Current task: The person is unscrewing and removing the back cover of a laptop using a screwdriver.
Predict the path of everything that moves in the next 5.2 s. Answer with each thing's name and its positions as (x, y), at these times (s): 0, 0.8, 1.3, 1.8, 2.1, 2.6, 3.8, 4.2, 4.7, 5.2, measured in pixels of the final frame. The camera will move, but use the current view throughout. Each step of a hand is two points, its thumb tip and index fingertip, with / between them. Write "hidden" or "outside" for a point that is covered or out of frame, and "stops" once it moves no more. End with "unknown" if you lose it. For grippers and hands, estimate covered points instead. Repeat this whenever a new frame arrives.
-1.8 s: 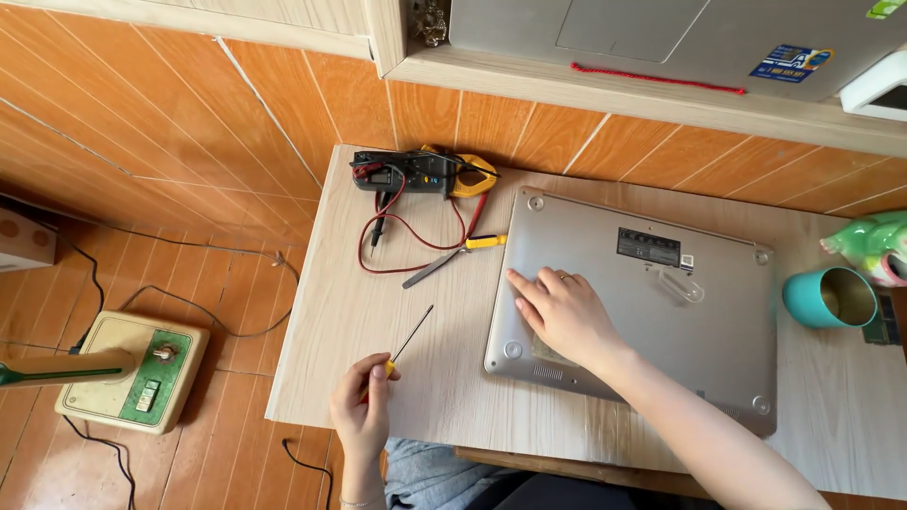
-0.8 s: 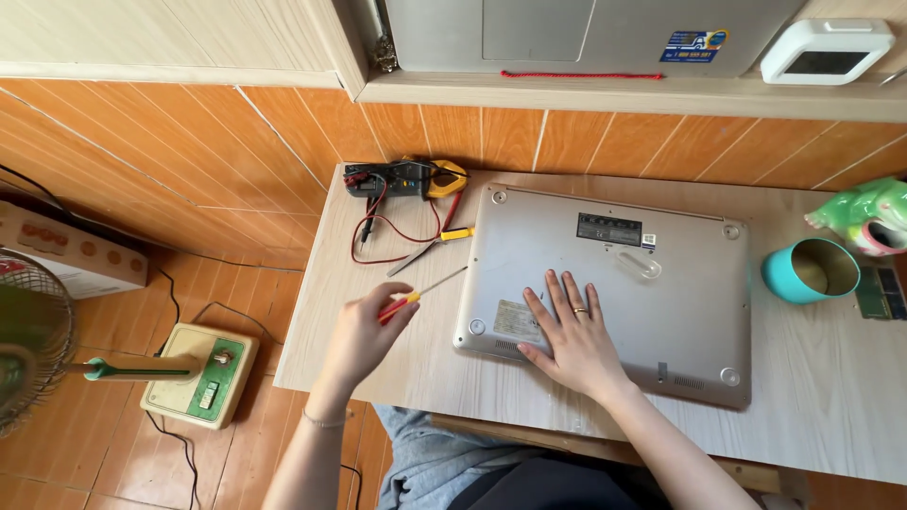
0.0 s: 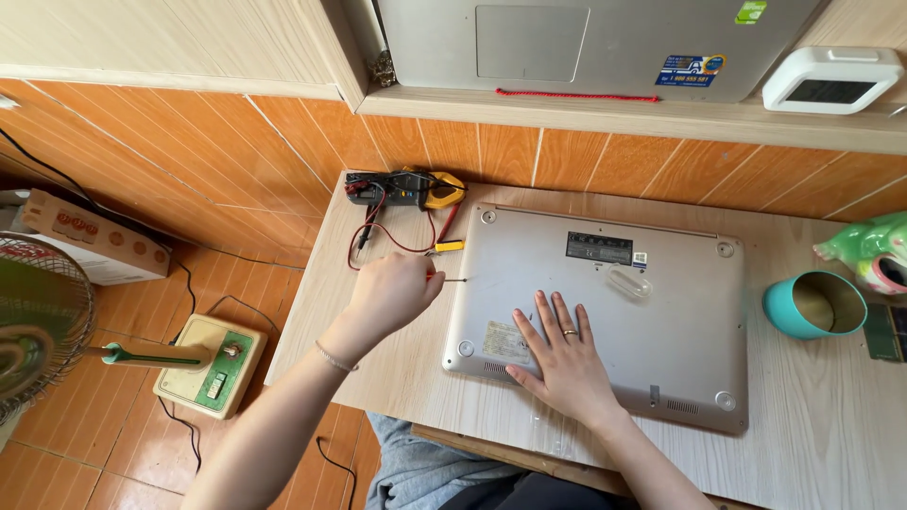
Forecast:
yellow and red screwdriver: (434, 276) (445, 271) (442, 281) (413, 265) (411, 266) (409, 266) (415, 267) (414, 265) (525, 278) (534, 291)
small clear plastic container: (628, 285) (628, 285) (628, 285) (628, 285) (631, 294) (723, 258) (779, 254) stops
left hand: (439, 274)/(421, 286) (440, 262)/(437, 258) (427, 284)/(427, 279) (409, 278)/(415, 265) (405, 276)/(414, 270) (403, 276)/(411, 271) (410, 275)/(414, 269) (411, 274)/(414, 267) (518, 272)/(518, 271) (530, 284)/(525, 284)
right hand: (508, 370)/(517, 312) (508, 375)/(517, 315) (507, 378)/(516, 317) (543, 366)/(537, 331) (609, 301)/(657, 258) (707, 261)/(725, 242) (641, 286)/(639, 275) (612, 302)/(615, 302) (614, 308)/(611, 295) (613, 309)/(611, 298)

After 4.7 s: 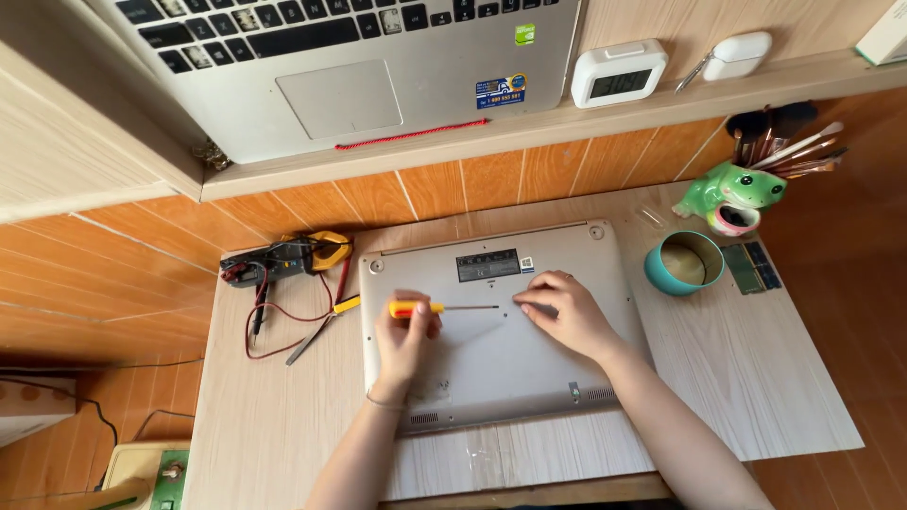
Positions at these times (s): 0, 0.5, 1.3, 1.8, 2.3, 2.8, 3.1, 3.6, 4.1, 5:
yellow and red screwdriver: (435, 307) (448, 316) (454, 318) (448, 315) (436, 303) (442, 294) (445, 292) (440, 290) (422, 290) (431, 294)
tiny black screw: (505, 315) (505, 315) (502, 315) (500, 313) (493, 296) (490, 282) (494, 282) hidden hidden hidden
left hand: (425, 304)/(427, 302) (441, 311)/(438, 312) (448, 318)/(445, 314) (441, 312)/(439, 310) (426, 302)/(428, 300) (434, 295)/(433, 291) (438, 292)/(438, 288) (429, 287)/(431, 287) (406, 284)/(412, 286) (420, 290)/(422, 291)
right hand: (524, 308)/(518, 298) (523, 311)/(518, 301) (520, 315)/(514, 307) (520, 316)/(514, 307) (545, 285)/(542, 273) (532, 297)/(528, 288) (520, 304)/(516, 291) (500, 303)/(493, 284) stops

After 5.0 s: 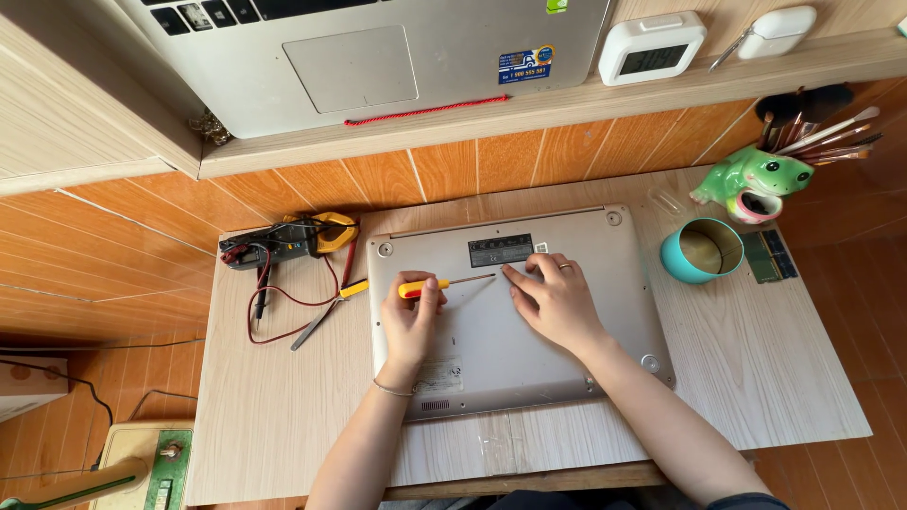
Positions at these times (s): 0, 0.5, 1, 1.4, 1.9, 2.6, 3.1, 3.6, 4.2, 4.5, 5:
yellow and red screwdriver: (442, 283) (455, 285) (454, 287) (448, 284) (449, 285) (450, 286) (458, 287) (462, 288) (464, 288) (456, 287) (450, 284)
left hand: (432, 279)/(433, 280) (450, 288)/(446, 282) (451, 291)/(444, 286) (440, 286)/(437, 282) (442, 286)/(438, 284) (442, 288)/(437, 284) (454, 289)/(447, 284) (458, 291)/(452, 284) (461, 293)/(453, 286) (451, 288)/(446, 283) (442, 283)/(438, 281)

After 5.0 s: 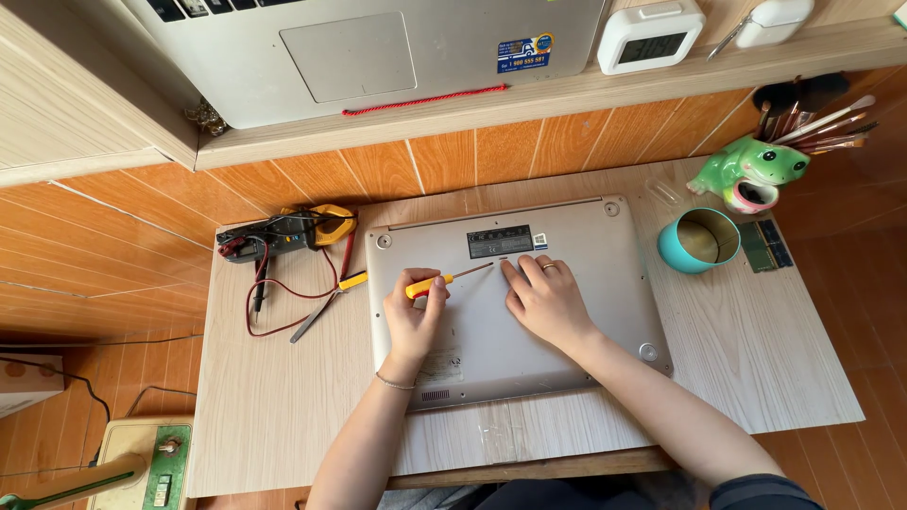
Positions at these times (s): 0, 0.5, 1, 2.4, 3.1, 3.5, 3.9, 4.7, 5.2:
left hand: (440, 278)/(436, 276) (442, 279)/(438, 277) (441, 278)/(438, 275) (440, 278)/(438, 277) (442, 278)/(440, 276) (442, 278)/(440, 275) (441, 278)/(441, 276) (461, 286)/(453, 277) (458, 285)/(451, 278)
right hand: (514, 289)/(506, 266) (513, 290)/(507, 264) (516, 281)/(506, 263) (506, 270)/(507, 268) (517, 284)/(505, 264) (499, 288)/(505, 272) (514, 277)/(508, 265) (523, 274)/(515, 265) (524, 276)/(516, 265)

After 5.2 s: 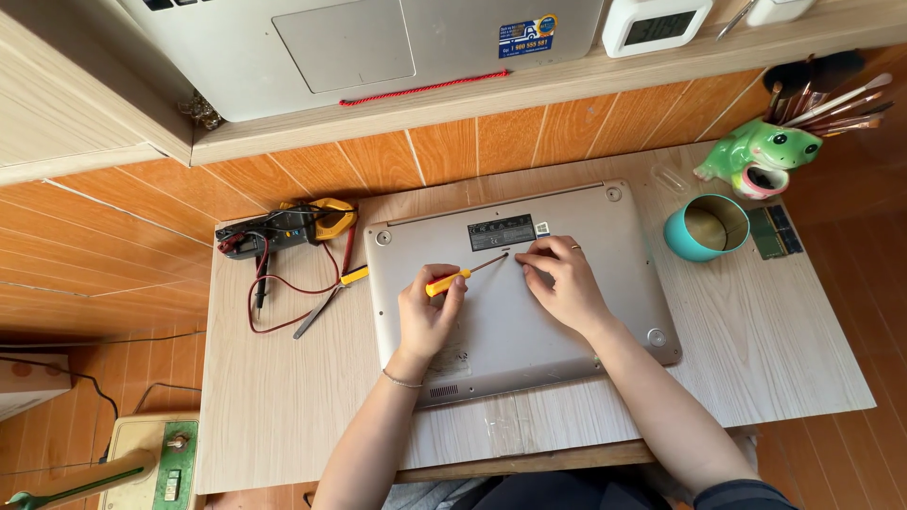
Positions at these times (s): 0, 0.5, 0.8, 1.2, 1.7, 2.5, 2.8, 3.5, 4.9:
yellow and red screwdriver: (465, 273) (465, 274) (460, 272) (454, 270) (453, 267) (449, 265) (444, 264) (440, 262) (436, 261)
left hand: (461, 279)/(454, 272) (459, 275)/(452, 271) (451, 273)/(449, 270) (445, 268)/(444, 268) (442, 264)/(443, 265) (438, 261)/(439, 262) (432, 261)/(432, 260) (428, 259)/(432, 259) (423, 258)/(425, 258)
right hand: (527, 269)/(519, 258) (525, 271)/(518, 258) (521, 275)/(516, 252) (521, 275)/(516, 251) (520, 273)/(513, 254) (518, 273)/(507, 255) (518, 277)/(506, 259) (507, 261)/(507, 257) (510, 253)/(515, 254)

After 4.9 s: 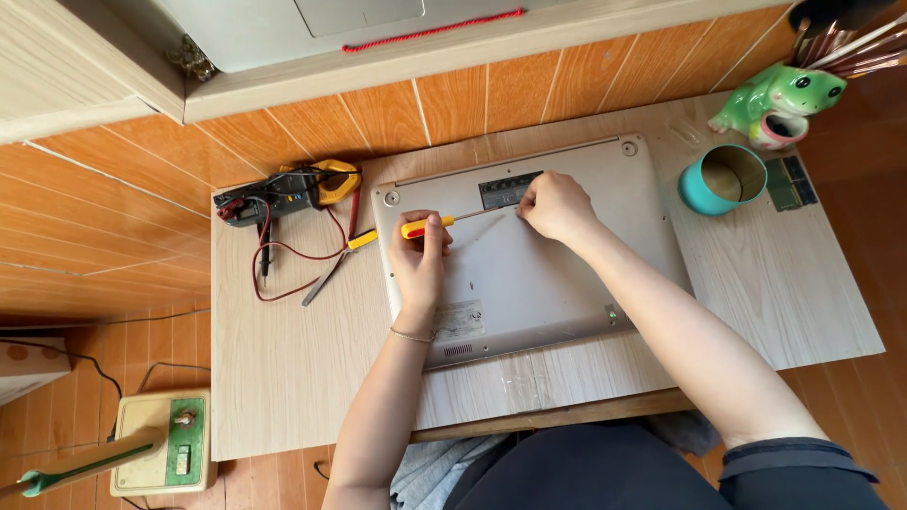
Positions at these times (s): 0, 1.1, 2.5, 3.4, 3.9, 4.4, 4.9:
yellow and red screwdriver: (448, 221) (453, 221) (455, 225) (456, 226) (445, 226) (503, 274) (497, 316)
left hand: (435, 217)/(437, 219) (439, 217)/(441, 219) (441, 220)/(442, 222) (443, 220)/(444, 223) (433, 226)/(432, 224) (502, 313)/(508, 295) (487, 353)/(495, 339)
right hand: (521, 214)/(526, 214) (598, 294)/(600, 294) (617, 325)/(632, 309) (618, 333)/(614, 296) (611, 342)/(603, 284) stops

